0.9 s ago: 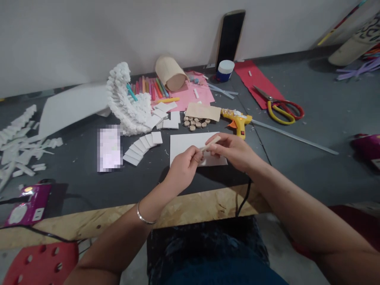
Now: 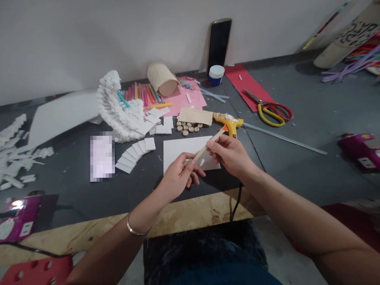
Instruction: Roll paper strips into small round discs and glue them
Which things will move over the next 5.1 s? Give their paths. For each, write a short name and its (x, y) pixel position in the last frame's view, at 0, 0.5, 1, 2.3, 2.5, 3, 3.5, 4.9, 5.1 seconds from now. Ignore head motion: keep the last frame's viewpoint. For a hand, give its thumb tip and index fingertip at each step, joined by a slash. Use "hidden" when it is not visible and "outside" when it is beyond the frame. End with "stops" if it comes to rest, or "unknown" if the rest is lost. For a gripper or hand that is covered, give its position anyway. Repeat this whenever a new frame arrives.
beige paper strip: (205, 147) (204, 147) (204, 146) (194, 146) (196, 148) (200, 150) (188, 156) (179, 157) (179, 157)
left hand: (197, 160)/(198, 163) (195, 158)/(191, 161) (195, 158)/(189, 161) (180, 154)/(178, 157) (183, 158)/(180, 162) (182, 166)/(186, 168) (171, 163)/(174, 164) (179, 157)/(172, 155) (176, 157)/(172, 156)
right hand: (207, 142)/(209, 147) (212, 136)/(215, 143) (218, 130)/(218, 134) (215, 133)/(217, 130) (214, 134)/(219, 129) (217, 132)/(219, 128) (203, 156)/(202, 149) (186, 163)/(186, 158) (185, 156)/(188, 157)

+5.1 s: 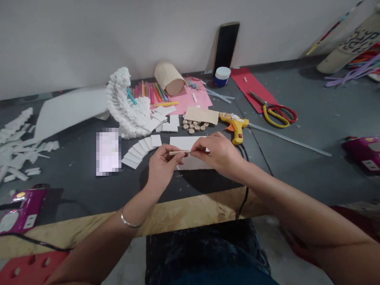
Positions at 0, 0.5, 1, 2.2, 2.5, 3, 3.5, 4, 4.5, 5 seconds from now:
beige paper strip: (186, 153) (191, 159) (197, 153) (185, 160) (187, 157) (189, 157) (188, 158) (188, 155) (190, 153) (191, 151)
left hand: (184, 152)/(179, 152) (186, 166)/(187, 168) (189, 173)/(191, 175) (177, 168)/(180, 169) (175, 159)/(176, 151) (186, 159)/(187, 153) (187, 159)/(187, 155) (188, 157)/(186, 156) (189, 152)/(188, 153) (191, 151)/(190, 152)
right hand: (193, 152)/(195, 154) (200, 154)/(197, 158) (204, 165)/(196, 161) (189, 159)/(190, 160) (195, 157)/(196, 158) (196, 158)/(196, 159) (190, 159)/(190, 160) (193, 155)/(192, 156) (195, 153)/(194, 154) (194, 151)/(193, 154)

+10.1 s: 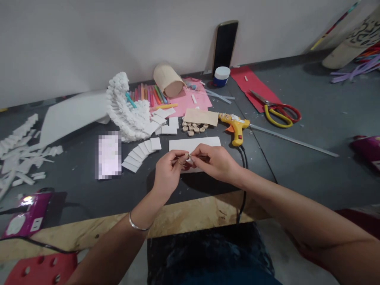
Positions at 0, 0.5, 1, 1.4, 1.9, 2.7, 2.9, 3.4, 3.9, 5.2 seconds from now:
left hand: (188, 155)/(188, 155) (191, 155)/(185, 157) (192, 158)/(183, 159) (192, 157)/(186, 158) (190, 156)/(190, 154) (192, 157)/(191, 153) (191, 156)/(190, 154) (194, 163)/(187, 162) (195, 165)/(186, 167) (114, 191)/(111, 184)

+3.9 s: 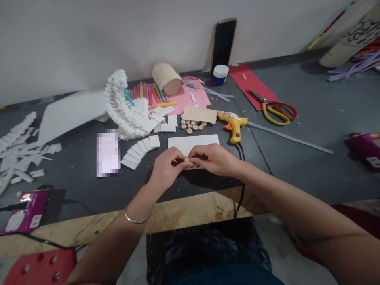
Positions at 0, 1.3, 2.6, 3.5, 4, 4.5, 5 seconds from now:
left hand: (193, 162)/(185, 164) (113, 188)/(110, 181) stops

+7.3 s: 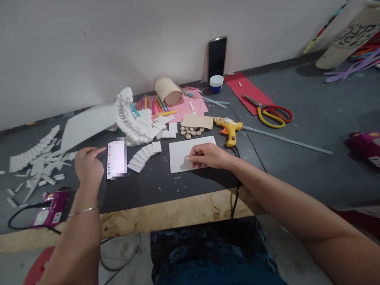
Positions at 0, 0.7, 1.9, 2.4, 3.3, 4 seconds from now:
smartphone with lit screen: (117, 159) (117, 159) (117, 159) (117, 159) (98, 170) (92, 170)
left hand: (95, 157)/(104, 148) (97, 160)/(106, 151) (95, 167)/(103, 170) (90, 162)/(96, 153) (113, 167)/(84, 158) (104, 164)/(78, 157)

